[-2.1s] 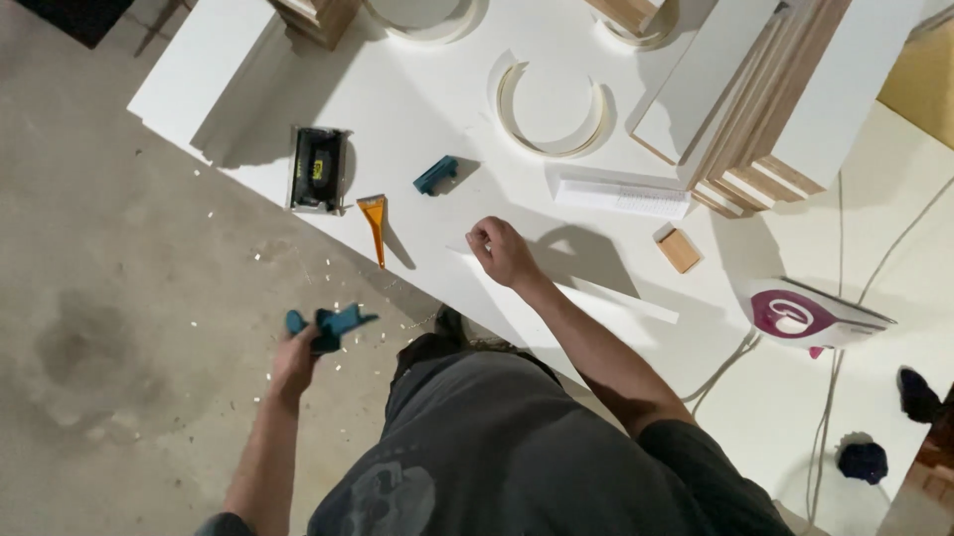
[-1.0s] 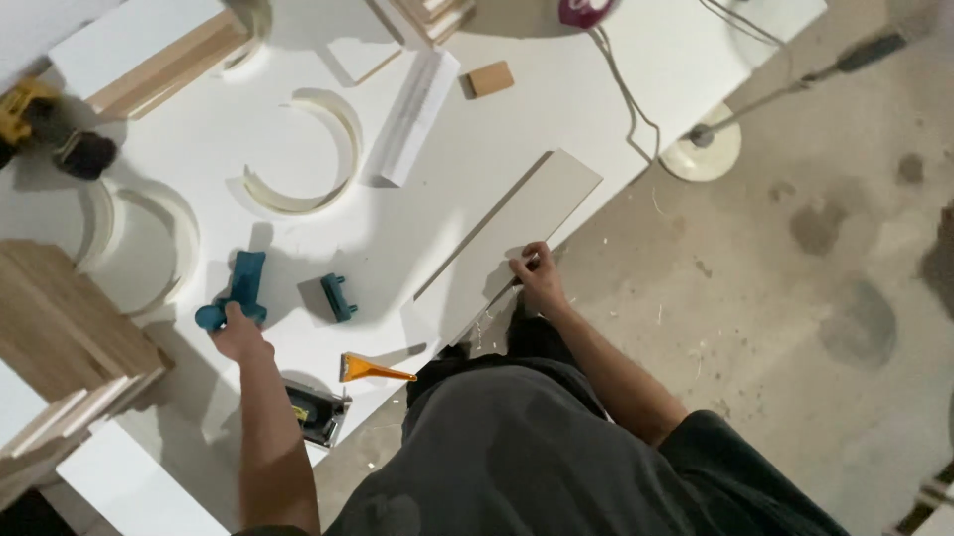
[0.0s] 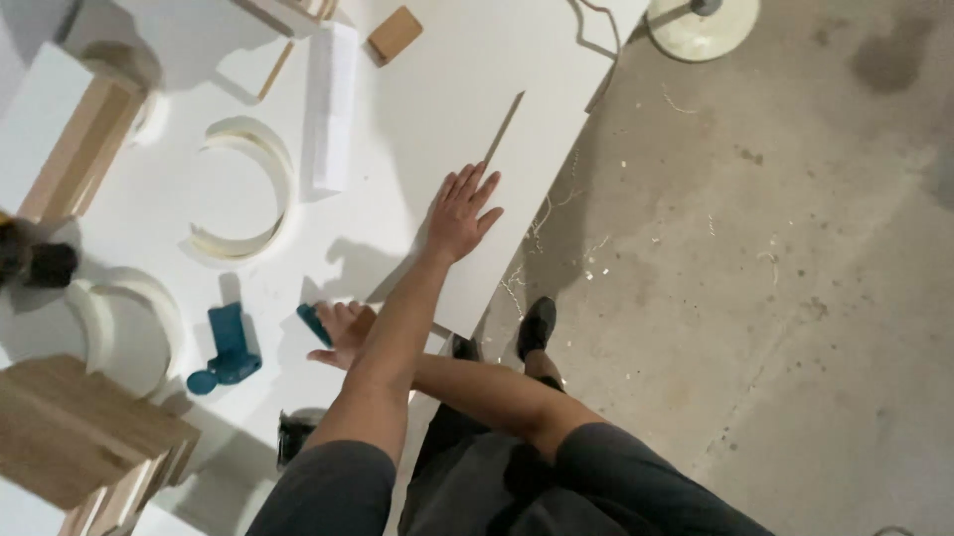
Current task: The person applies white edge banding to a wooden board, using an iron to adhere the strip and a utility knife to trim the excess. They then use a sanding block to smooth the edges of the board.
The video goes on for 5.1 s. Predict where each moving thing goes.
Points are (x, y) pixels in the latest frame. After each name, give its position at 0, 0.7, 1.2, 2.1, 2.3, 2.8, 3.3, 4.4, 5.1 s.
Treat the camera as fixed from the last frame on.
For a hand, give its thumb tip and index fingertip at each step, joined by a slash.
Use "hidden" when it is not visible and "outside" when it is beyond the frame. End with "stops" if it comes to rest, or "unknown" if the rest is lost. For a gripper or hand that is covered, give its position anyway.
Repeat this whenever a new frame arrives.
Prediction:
long white laminated board: (489, 213) (509, 212) (508, 223) (508, 218) (507, 216) (509, 216) (508, 220) (517, 206) (512, 214)
small teal edge trimmer: (315, 323) (502, 355) (478, 356) (561, 203) (598, 139) (646, 193) hidden (380, 334) (380, 334)
black hand sanding block: (297, 436) (297, 436) (297, 436) (297, 436) (297, 436) (297, 436) hidden hidden (518, 276)
left hand: (506, 208)/(502, 171) (510, 218)/(504, 178) (512, 226)/(505, 185) (513, 228)/(512, 189) (514, 229)/(516, 191) (510, 224)/(512, 188) (508, 226)/(507, 192) (515, 222)/(514, 190) (498, 208)/(504, 181)
right hand: (389, 347)/(387, 327) (505, 355)/(513, 327) (486, 347)/(490, 331) (561, 185)/(561, 195) (600, 116)/(600, 129) (645, 173)/(644, 177) (386, 345)/(391, 356) (348, 456)/(341, 429) (539, 272)/(531, 270)

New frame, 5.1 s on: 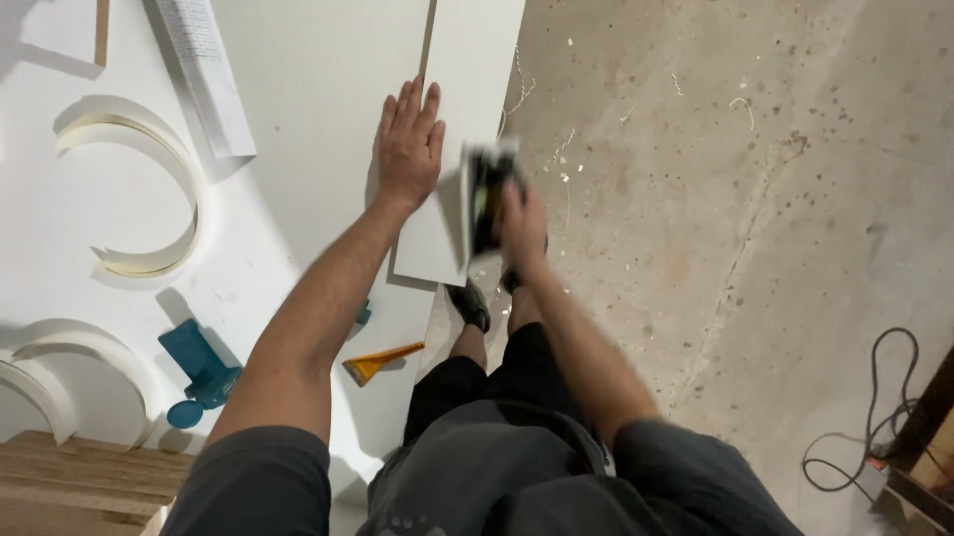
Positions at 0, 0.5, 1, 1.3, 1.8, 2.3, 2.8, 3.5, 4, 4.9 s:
long white laminated board: (459, 127) (463, 123) (462, 116) (461, 118) (457, 131) (451, 126) (453, 134) (448, 148) (460, 148) (459, 149)
black hand sanding block: (489, 198) (474, 267) (487, 231) (530, 17) (525, 44) (495, 154) (514, 59) (375, 395) stops
orange razor scraper: (379, 360) (379, 360) (379, 360) (379, 360) (379, 360) (379, 360) (379, 360) (379, 360) (403, 348) (449, 326)
right hand: (511, 186)/(501, 187) (490, 242)/(496, 236) (503, 196)/(511, 201) outside/(544, 8) (537, 14)/(532, 38) (508, 152)/(509, 167) (541, 46)/(538, 59) (335, 440)/(340, 437) (399, 354)/(391, 347) (445, 326)/(436, 317)

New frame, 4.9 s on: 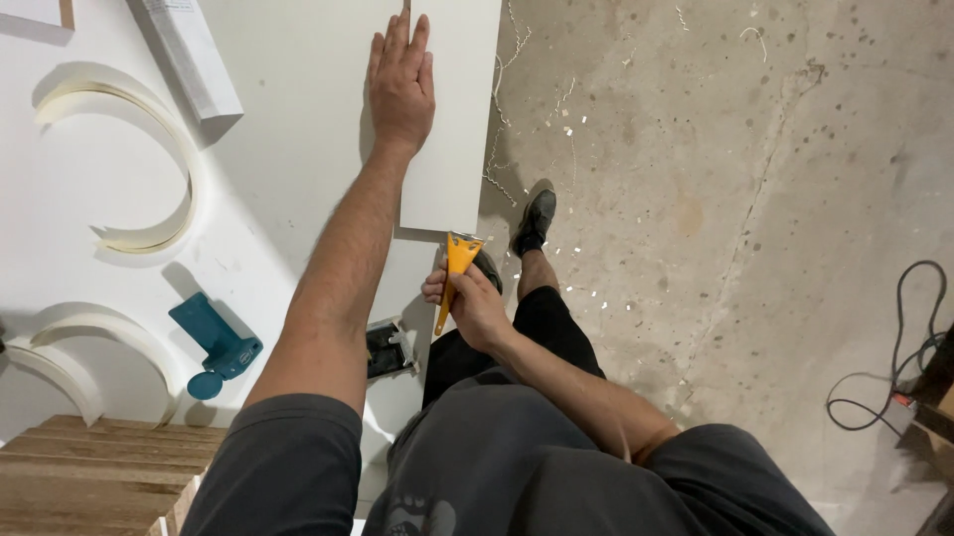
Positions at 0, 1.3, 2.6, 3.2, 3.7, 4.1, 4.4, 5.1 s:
long white laminated board: (450, 82) (456, 50) (457, 59) (455, 57) (448, 66) (448, 73) stops
black hand sanding block: (388, 350) (388, 350) (388, 350) (388, 350) (388, 350) (383, 333) (427, 320) (505, 39)
orange razor scraper: (455, 271) (490, 115) outside (505, 97) (388, 273) (399, 234) stops
right hand: (451, 274)/(441, 265) (487, 98)/(471, 105) outside (478, 101)/(487, 95) (394, 280)/(389, 269) (345, 368)/(355, 359) (452, 328)/(452, 308) (526, 24)/(516, 36)

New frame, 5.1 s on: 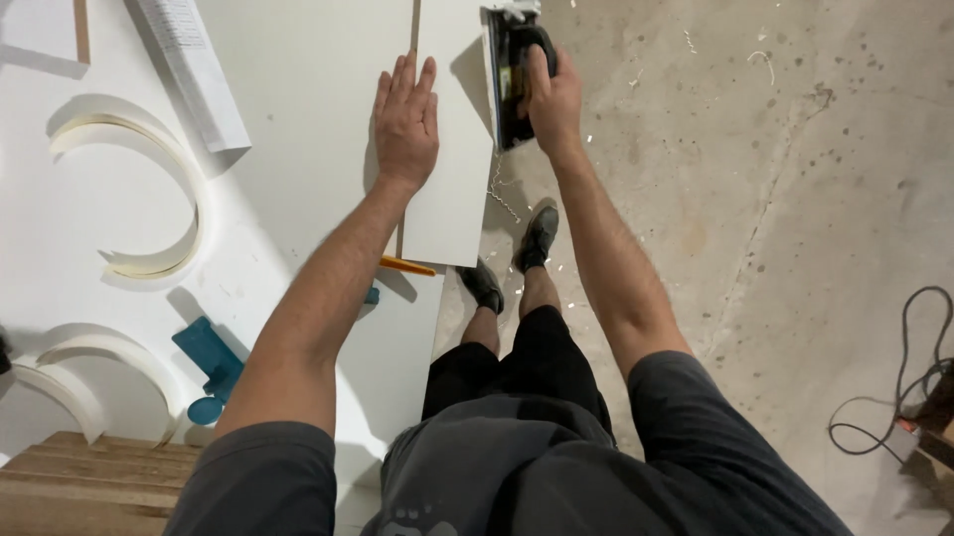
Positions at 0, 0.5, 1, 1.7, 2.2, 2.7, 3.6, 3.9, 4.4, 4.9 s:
long white laminated board: (453, 112) (457, 103) (457, 102) (455, 90) (459, 97) (459, 97) (452, 97) (451, 104) stops
black hand sanding block: (514, 74) (508, 73) (518, 30) (492, 151) (479, 176) (483, 235) (463, 243) outside outside (490, 19)
left hand: (432, 92)/(431, 56) (427, 89)/(430, 55) (425, 90)/(429, 57) (427, 94)/(429, 60) (422, 93)/(420, 60) (416, 94)/(418, 59) stops
right hand: (535, 65)/(525, 74) (519, 71)/(520, 79) (531, 18)/(529, 21) (504, 121)/(509, 133) (489, 160)/(497, 158) (506, 215)/(506, 212) (480, 238)/(490, 229) outside outside outside/(520, 11)

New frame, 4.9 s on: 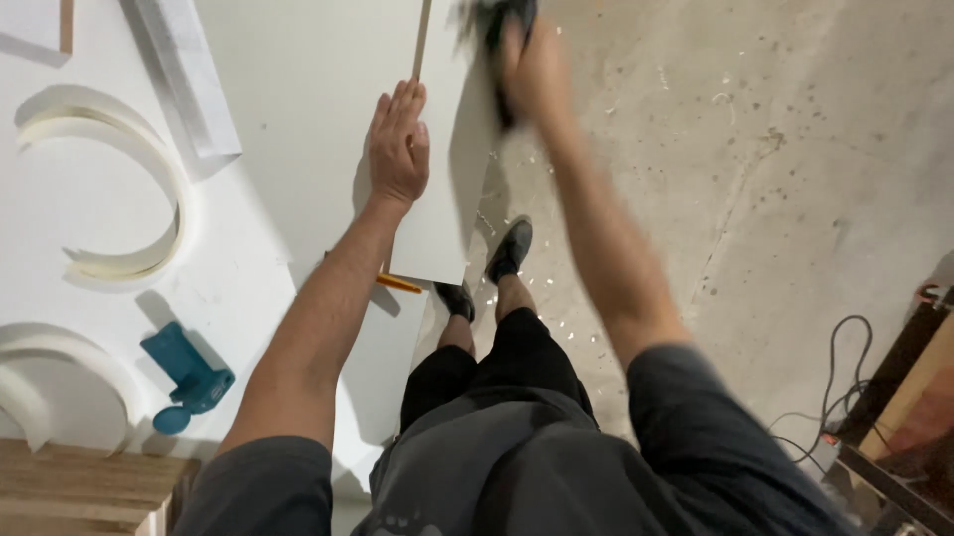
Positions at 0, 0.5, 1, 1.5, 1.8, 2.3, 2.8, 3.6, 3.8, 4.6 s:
long white laminated board: (450, 127) (456, 138) (458, 129) (574, 166) (591, 190) (556, 60) (550, 174) (504, 134) (471, 115) (451, 125)
black hand sanding block: (507, 60) (398, 402) (362, 400) stops
left hand: (418, 121)/(424, 83) (424, 121)/(426, 84) (433, 121)/(427, 84) (555, 206)/(525, 192) (577, 221)/(560, 218) (556, 191)/(503, 183) (528, 194)/(530, 187) (443, 111)/(441, 108) (445, 131)/(429, 97) (462, 152)/(438, 90)
right hand: (518, 34)/(525, 46) (384, 423)/(396, 401) (466, 241)/(478, 225) (664, 160)/(636, 149) outside (599, 272)/(593, 284) (580, 213)/(567, 191) (516, 175)/(518, 163) (475, 141)/(481, 134) (434, 253)/(432, 263)

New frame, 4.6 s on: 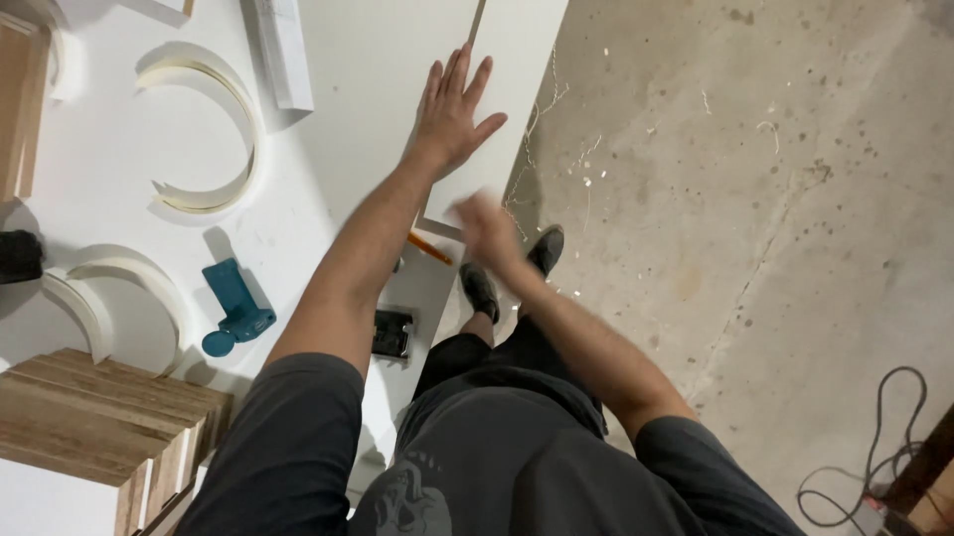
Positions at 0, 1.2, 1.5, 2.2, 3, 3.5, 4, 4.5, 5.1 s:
long white laminated board: (496, 89) (497, 98) (499, 98) (499, 95) (501, 98) (495, 117) (503, 116) (501, 104) (505, 97)
small teal edge trimmer: (396, 265) (493, 254) (492, 253) outside (523, 249) (457, 262) (390, 276) stops
black hand sanding block: (391, 333) (391, 333) (391, 333) (391, 333) (391, 333) (391, 333) (490, 301) (510, 235) (506, 231)
left hand: (504, 115)/(488, 56) (500, 111)/(488, 63) (500, 122)/(488, 72) (501, 127)/(491, 77) (499, 125)/(489, 75) (501, 123)/(490, 75) (503, 121)/(491, 73) stops
right hand: (468, 209)/(465, 217) (496, 243)/(497, 230) (494, 238)/(500, 227) outside (520, 246)/(517, 223) (360, 298)/(354, 296) (497, 305)/(496, 290) (534, 219)/(519, 229) (528, 213)/(525, 214)

